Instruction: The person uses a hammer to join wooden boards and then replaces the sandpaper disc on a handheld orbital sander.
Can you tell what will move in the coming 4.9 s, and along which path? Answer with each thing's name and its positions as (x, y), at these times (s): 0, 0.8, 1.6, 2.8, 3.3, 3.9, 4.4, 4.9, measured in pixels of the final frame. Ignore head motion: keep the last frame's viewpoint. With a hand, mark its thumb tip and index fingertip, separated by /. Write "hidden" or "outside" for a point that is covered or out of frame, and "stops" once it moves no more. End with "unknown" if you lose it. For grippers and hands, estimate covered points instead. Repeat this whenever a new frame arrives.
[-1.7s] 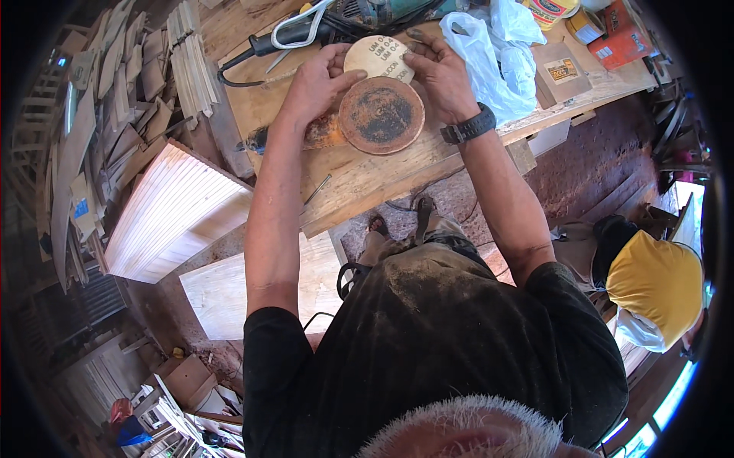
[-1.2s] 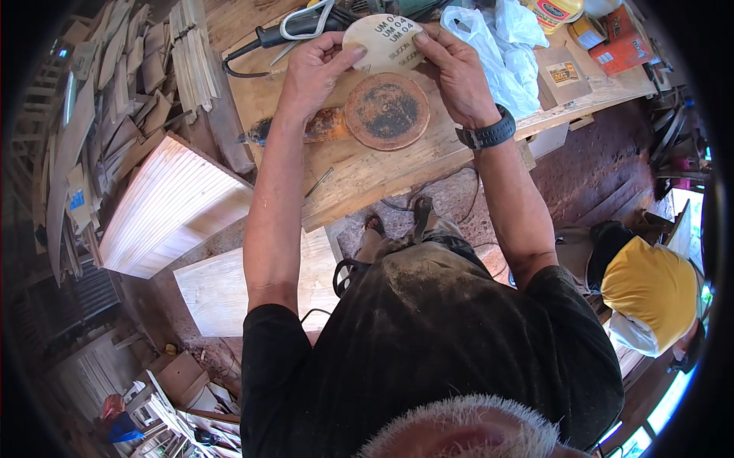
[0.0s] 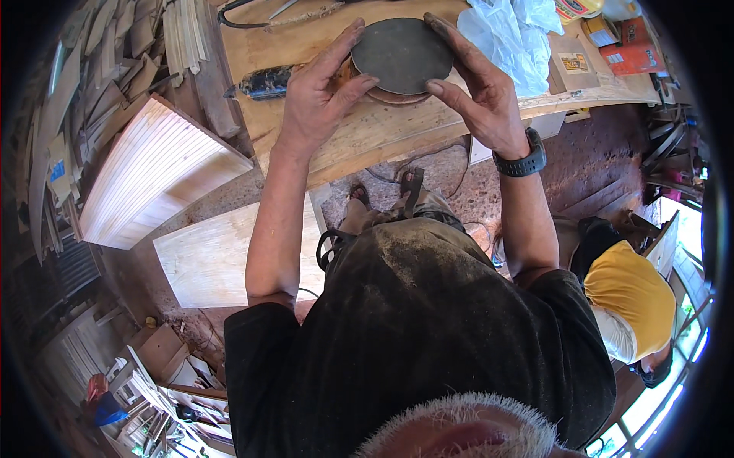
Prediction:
left hand: (376, 84)/(358, 31) (378, 95)/(359, 44) (387, 110)/(359, 34) (386, 103)/(360, 35) (383, 102)/(362, 40) (384, 105)/(360, 34) (376, 90)/(365, 36) (371, 63)/(359, 30)
right hand: (433, 88)/(441, 26) (419, 103)/(438, 30) (426, 104)/(447, 29) (415, 106)/(432, 34) (417, 101)/(431, 35) (407, 85)/(422, 39) (409, 75)/(422, 40) (417, 54)/(428, 36)

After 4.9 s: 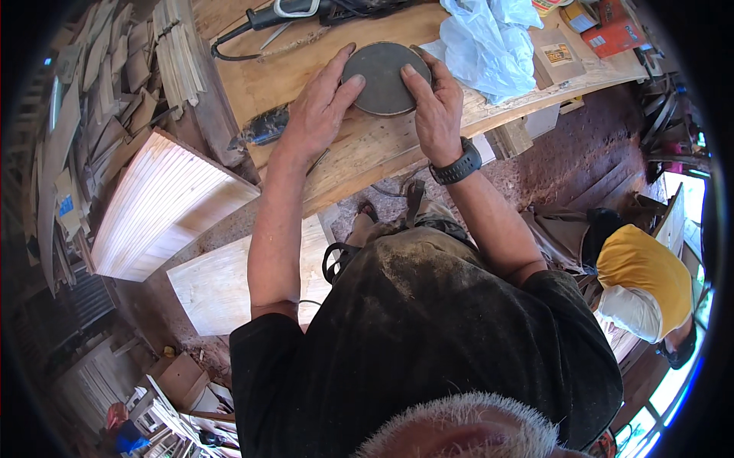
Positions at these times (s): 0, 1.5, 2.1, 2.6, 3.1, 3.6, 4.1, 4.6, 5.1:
left hand: (362, 85)/(347, 53) (361, 24)/(366, 40) (279, 71)/(275, 59) (559, 139)/(542, 132) (565, 134)/(561, 138) (594, 108)/(593, 109) (596, 78)/(590, 79) (601, 79)/(593, 79) (607, 86)/(596, 82)
right hand: (404, 70)/(413, 51) (379, 41)/(390, 49) (491, 147)/(486, 148) (555, 170)/(552, 168) (593, 151)/(593, 148) (650, 99)/(653, 101) (637, 76)/(638, 76) (642, 59)/(644, 60) unknown

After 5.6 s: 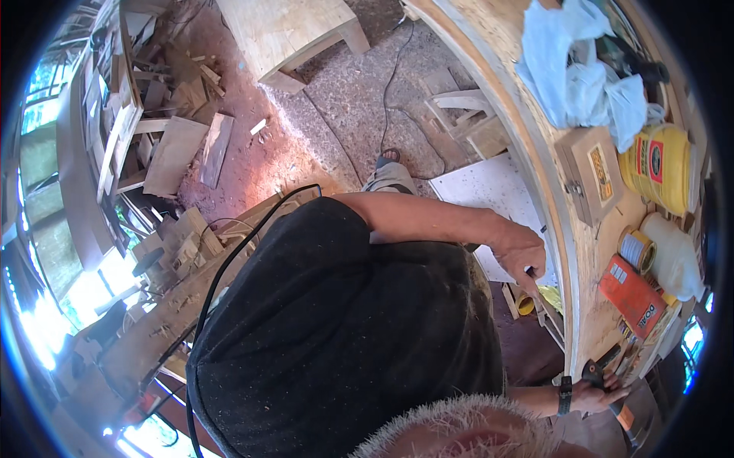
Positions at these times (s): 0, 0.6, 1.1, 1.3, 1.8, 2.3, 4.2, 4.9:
claw hammer with orange and black handle: (619, 409) (664, 253) (557, 115) (528, 77) (434, 35) outside (330, 57) (351, 173)
left hand: (530, 299)/(520, 279) (435, 154)/(423, 149) (390, 171)/(385, 167) (377, 150)/(373, 149) (327, 132)/(325, 134) (297, 124)/(300, 132) (254, 65)/(256, 71) (235, 19)/(235, 23)
right hand: (626, 389)/(620, 382) (634, 230)/(618, 247) (499, 132)/(510, 112) (458, 84)/(470, 70) (391, 41)/(402, 32) outside (318, 66)/(335, 68) (340, 180)/(343, 190)

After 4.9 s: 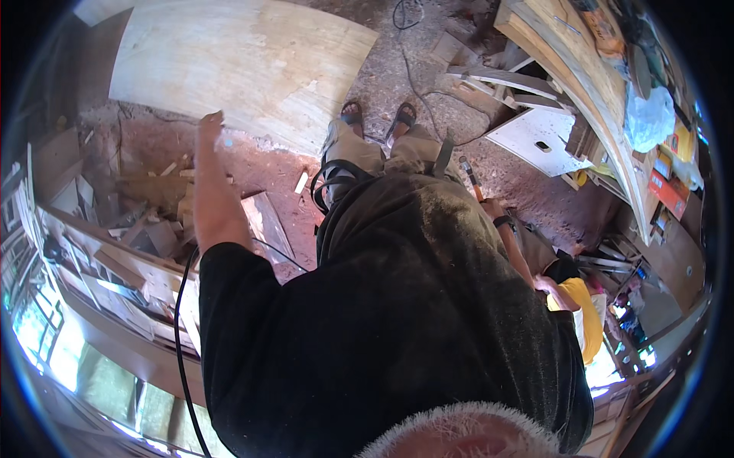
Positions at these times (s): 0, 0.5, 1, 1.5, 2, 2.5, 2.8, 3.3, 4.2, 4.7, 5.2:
round dark grey sandpaper disc: (641, 71) (641, 71) (641, 71) (639, 68) (635, 62) (632, 57) (635, 63) (639, 71) (529, 80) (543, 82) (529, 81)
orange and black handheld sander: (604, 31) (604, 31) (604, 31) (586, 10) (585, 8) (583, 8) (582, 8) (593, 16) (494, 102) (511, 105) (497, 104)
claw hammer with orange and black handle: (476, 189) (504, 165) (571, 177) (632, 156) (642, 130) (637, 114) (637, 105) (638, 109) (631, 103) (619, 133) (611, 132)
left hand: (221, 110)/(222, 114) (301, 4)/(304, 8) (606, 33)/(605, 15) (602, 35)/(602, 21) (594, 33)/(602, 23) (582, 24)/(585, 17) (588, 31)/(590, 23) (602, 23)/(610, 20) (512, 81)/(504, 62) (520, 109)/(502, 88) (509, 109)/(487, 87)
right hand: (472, 199)/(474, 203) (488, 169)/(494, 178) (560, 166)/(561, 171) (622, 142)/(617, 149) (634, 120)/(630, 127) (630, 107)/(625, 116) (630, 100)/(624, 109) (634, 104)/(624, 112) (624, 102)/(621, 108) (610, 135)/(612, 136) (606, 140)/(611, 123)

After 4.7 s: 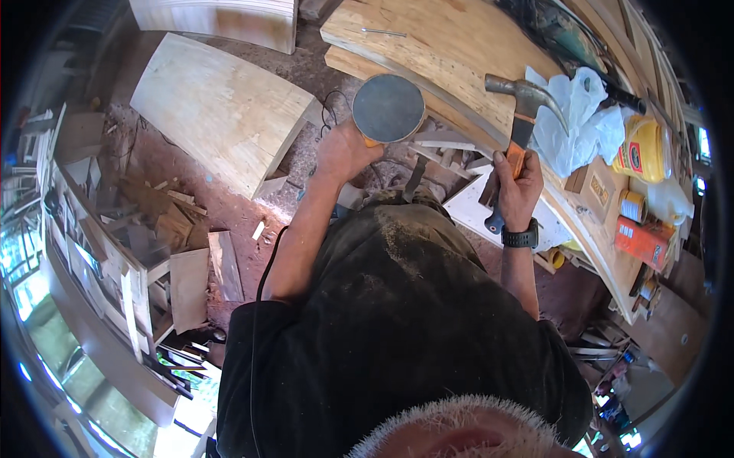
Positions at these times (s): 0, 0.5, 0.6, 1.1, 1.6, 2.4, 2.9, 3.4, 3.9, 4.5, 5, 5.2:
round dark grey sandpaper disc: (388, 108) (372, 110) (358, 102) (353, 101) (370, 93) (374, 92) (374, 93) (374, 92) (376, 93) (373, 112) (373, 96) (378, 91)
orange and black handheld sander: (366, 142) (352, 144) (341, 137) (335, 135) (350, 127) (353, 126) (353, 125) (353, 126) (358, 125) (359, 146) (356, 129) (360, 124)
claw hammer with orange and black handle: (517, 149) (508, 153) (508, 147) (479, 136) (440, 105) (419, 80) (396, 75) (429, 90) (446, 106) (420, 95) (440, 76) (431, 82)
left hand: (378, 146)/(361, 127) (367, 147)/(345, 128) (357, 141)/(335, 125) (347, 136)/(327, 120) (360, 133)/(336, 114) (359, 134)/(336, 114) (359, 134)/(336, 115) (360, 133)/(336, 113) (363, 134)/(338, 115) (364, 144)/(344, 129) (364, 136)/(342, 120) (366, 135)/(343, 116)
right hand: (499, 154)/(507, 157) (497, 163)/(510, 142) (495, 159)/(508, 139) (470, 151)/(485, 127) (444, 128)/(449, 91) (433, 106)/(420, 66) (420, 96)/(399, 58) (445, 112)/(434, 71) (442, 120)/(446, 91) (394, 107)/(411, 105) (432, 85)/(439, 80) (438, 99)/(439, 64)

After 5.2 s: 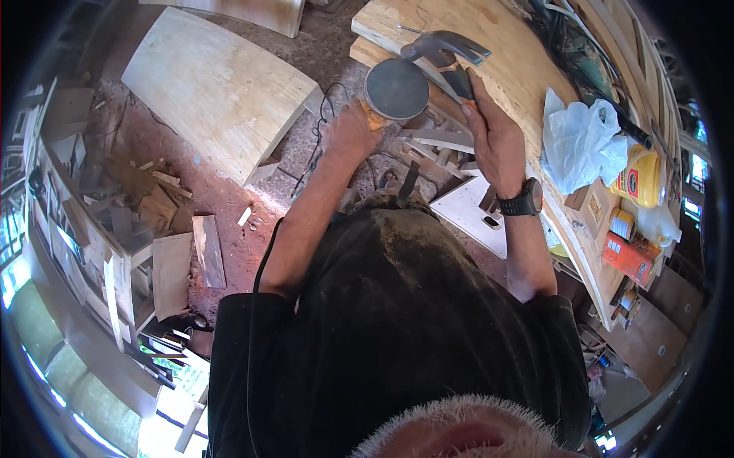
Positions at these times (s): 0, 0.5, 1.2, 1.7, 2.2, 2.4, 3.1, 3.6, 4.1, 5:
round dark grey sandpaper disc: (397, 88) (395, 90) (400, 90) (403, 90) (394, 99) (393, 95) (395, 91) (394, 91) (393, 90) (393, 109)
orange and black handheld sander: (372, 119) (372, 120) (374, 119) (378, 121) (372, 131) (368, 125) (373, 123) (372, 122) (370, 122) (371, 145)
claw hammer with orange and black handle: (463, 92) (458, 102) (441, 78) (468, 110) (449, 88) (453, 67) (451, 96) (463, 99) (449, 80) (442, 99)
left hand: (377, 131)/(355, 109) (377, 132)/(354, 110) (379, 131)/(353, 110) (384, 130)/(357, 109) (380, 136)/(357, 117) (382, 134)/(357, 113) (377, 132)/(354, 111) (376, 133)/(353, 111) (376, 132)/(351, 109) (381, 148)/(357, 129)
right hand: (468, 110)/(474, 75) (470, 122)/(469, 87) (454, 98)/(450, 63) (449, 118)/(466, 118) (424, 92)/(440, 91) (434, 81)/(449, 88) (460, 116)/(458, 81) (471, 122)/(470, 84) (460, 100)/(455, 63) (419, 109)/(436, 109)

